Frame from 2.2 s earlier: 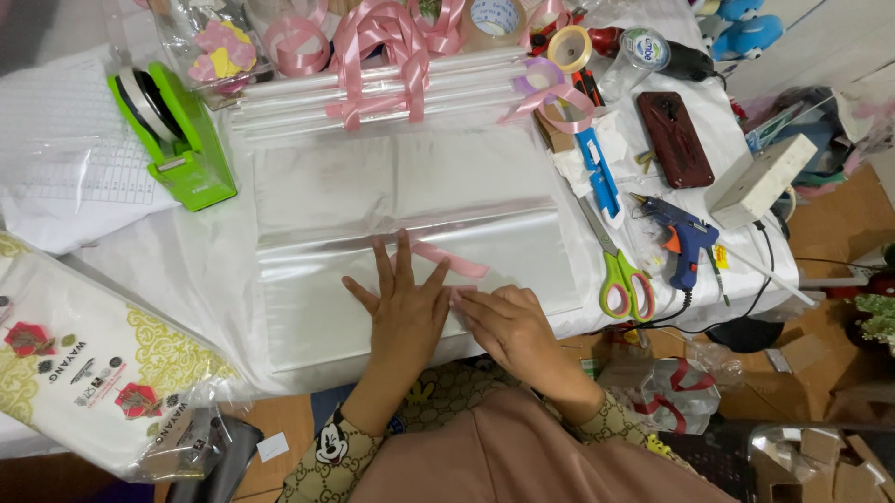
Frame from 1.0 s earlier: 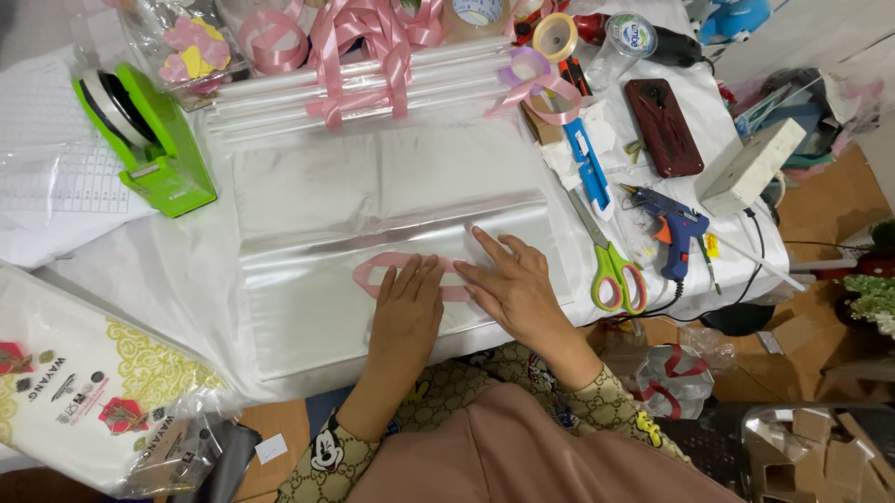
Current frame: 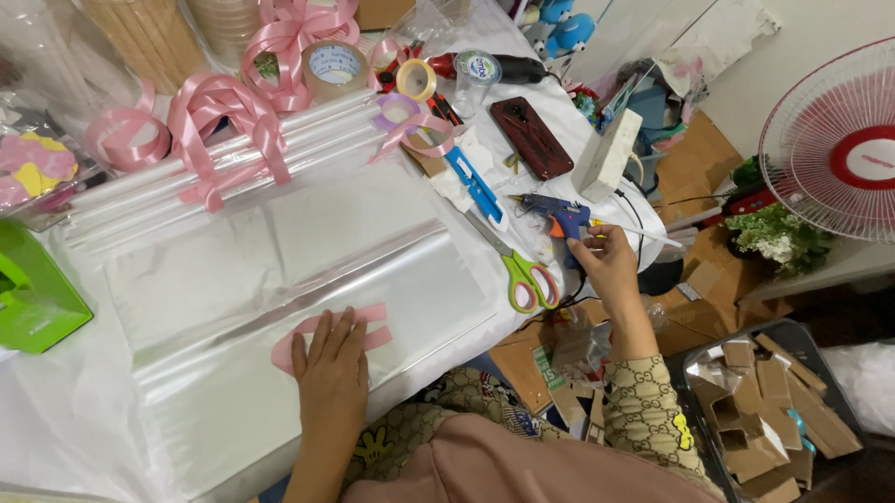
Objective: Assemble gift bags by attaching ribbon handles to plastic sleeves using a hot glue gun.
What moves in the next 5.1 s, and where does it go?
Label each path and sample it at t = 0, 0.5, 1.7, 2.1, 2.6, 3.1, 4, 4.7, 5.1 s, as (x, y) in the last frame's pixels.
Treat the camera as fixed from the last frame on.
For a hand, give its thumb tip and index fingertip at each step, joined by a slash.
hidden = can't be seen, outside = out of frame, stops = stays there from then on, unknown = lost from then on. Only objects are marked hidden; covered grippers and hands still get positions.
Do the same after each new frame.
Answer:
blue hot glue gun: (566, 215) (577, 222) (422, 304) (420, 300) (418, 300) (412, 310) (428, 321) stops
right hand: (574, 238)/(589, 233) (587, 241)/(599, 234) (430, 319)/(432, 312) (437, 317)/(433, 302) (439, 316)/(439, 304) (442, 328)/(435, 290) (461, 339)/(453, 307) (465, 336)/(456, 304) (467, 336)/(459, 301)

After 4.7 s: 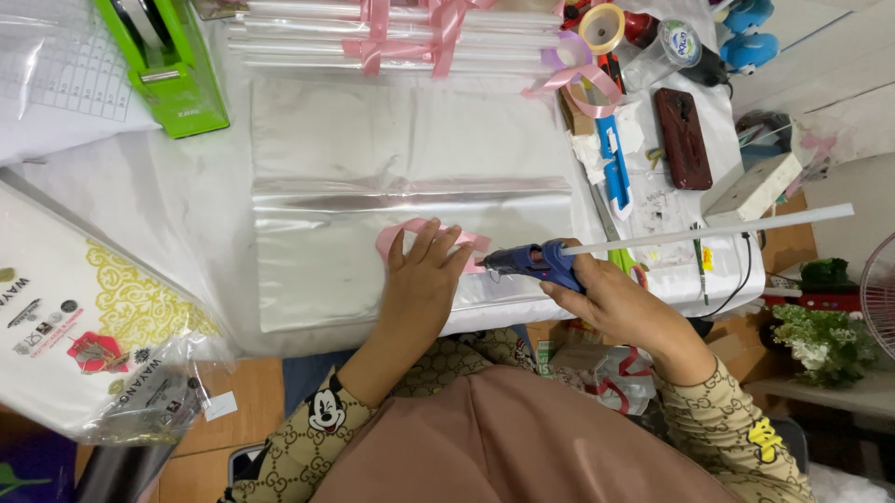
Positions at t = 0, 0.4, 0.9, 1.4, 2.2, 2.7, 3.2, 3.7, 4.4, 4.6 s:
blue hot glue gun: (538, 261) (540, 262) (530, 266) (528, 270) (696, 232) (726, 235) (695, 233) stops
pink ribbon handle: (413, 229) (413, 229) (414, 227) (417, 226) (419, 224) (431, 226) (423, 230) stops
right hand: (561, 291)/(561, 259) (561, 292)/(563, 257) (547, 298)/(544, 258) (540, 301)/(534, 256) (693, 258)/(694, 258) (722, 245)/(743, 262) (689, 257)/(710, 256) (497, 303)/(483, 285) (476, 294)/(462, 266) (477, 295)/(462, 267)

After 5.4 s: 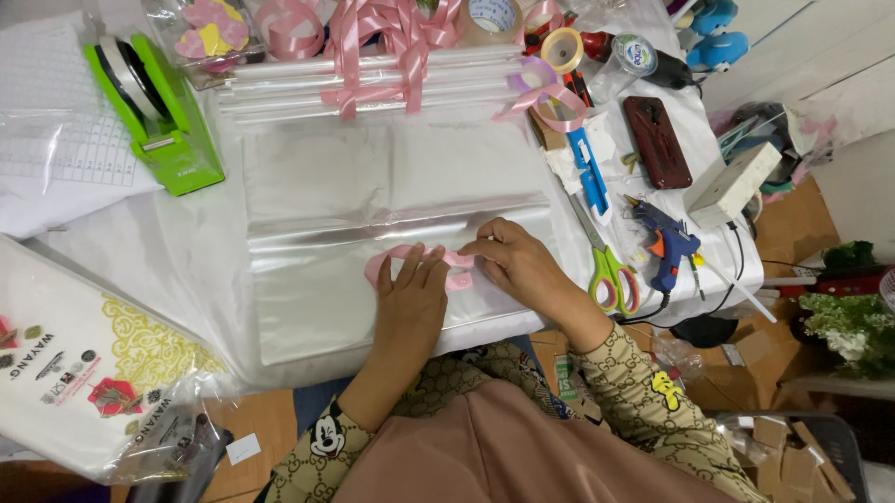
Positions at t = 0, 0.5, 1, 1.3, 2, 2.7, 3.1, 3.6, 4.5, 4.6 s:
pink ribbon handle: (403, 254) (402, 256) (403, 257) (401, 258) (400, 258) (400, 256) (401, 255) (380, 268) (436, 275) (437, 276)
left hand: (440, 283)/(443, 269) (442, 285)/(446, 273) (442, 286)/(446, 273) (442, 286)/(445, 270) (437, 286)/(440, 261) (435, 287)/(443, 248) (434, 286)/(443, 245) (431, 290)/(434, 258) (408, 290)/(416, 268) (404, 292)/(414, 271)
right hand: (484, 256)/(464, 252) (479, 260)/(460, 262) (483, 266)/(461, 267) (480, 269)/(459, 270) (495, 265)/(467, 257) (463, 252)/(454, 238) (457, 308)/(448, 297) (460, 302)/(456, 300) (446, 325)/(443, 300) (449, 324)/(445, 302)

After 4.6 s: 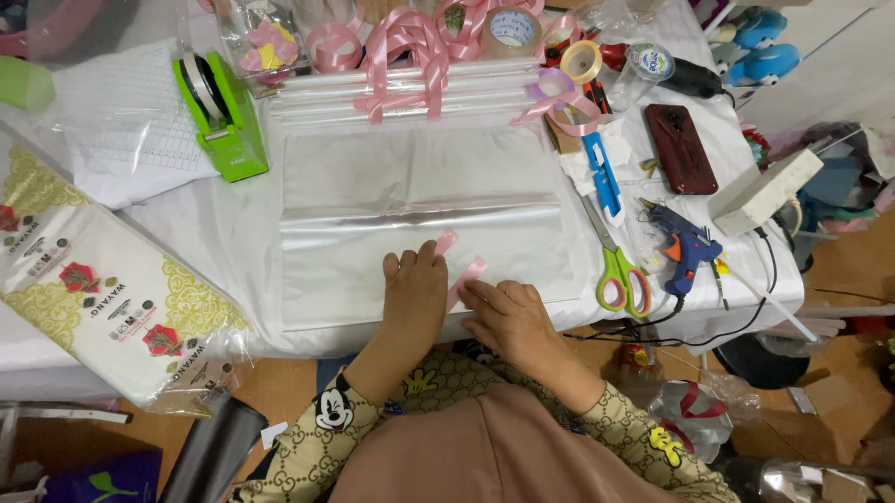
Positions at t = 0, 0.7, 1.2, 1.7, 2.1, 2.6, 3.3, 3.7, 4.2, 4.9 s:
pink ribbon handle: (457, 274) (456, 308) (459, 316) (458, 322) (465, 328) (418, 74) (418, 81) (423, 90) stops
clear plastic sleeve: (427, 260) (449, 253) (444, 247) (440, 247) (433, 244) (436, 231) (444, 243) stops
left hand: (427, 288)/(438, 270) (424, 302)/(437, 282) (425, 295)/(431, 293) (407, 306)/(426, 303) (427, 287)/(432, 287) (386, 115)/(377, 100) (384, 118)/(392, 109) (394, 140)/(397, 123) (393, 137)/(396, 114) (397, 142)/(399, 115)
right hand: (464, 318)/(461, 296) (494, 301)/(491, 302) (491, 299)/(488, 297) (488, 303)/(481, 298) (498, 286)/(489, 280) (466, 110)/(478, 101) (460, 115)/(452, 105) (454, 131)/(450, 115) (455, 144)/(454, 119) (451, 137)/(452, 113)

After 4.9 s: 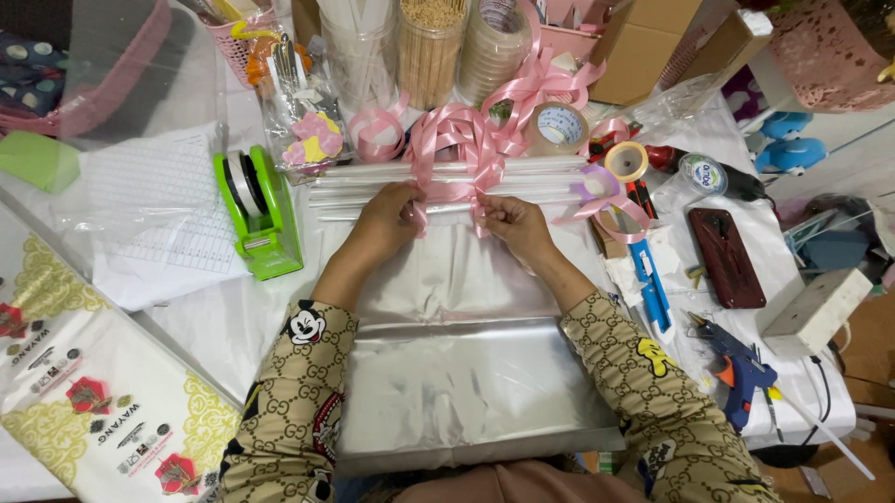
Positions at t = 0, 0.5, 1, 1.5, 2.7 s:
left hand: (416, 225)/(420, 197) (421, 228)/(421, 198) (423, 228)/(422, 198) (423, 225)/(424, 194) (439, 254)/(416, 229)
right hand: (474, 222)/(476, 197) (476, 220)/(481, 196) (475, 222)/(482, 196) (475, 225)/(479, 198) (488, 243)/(477, 227)

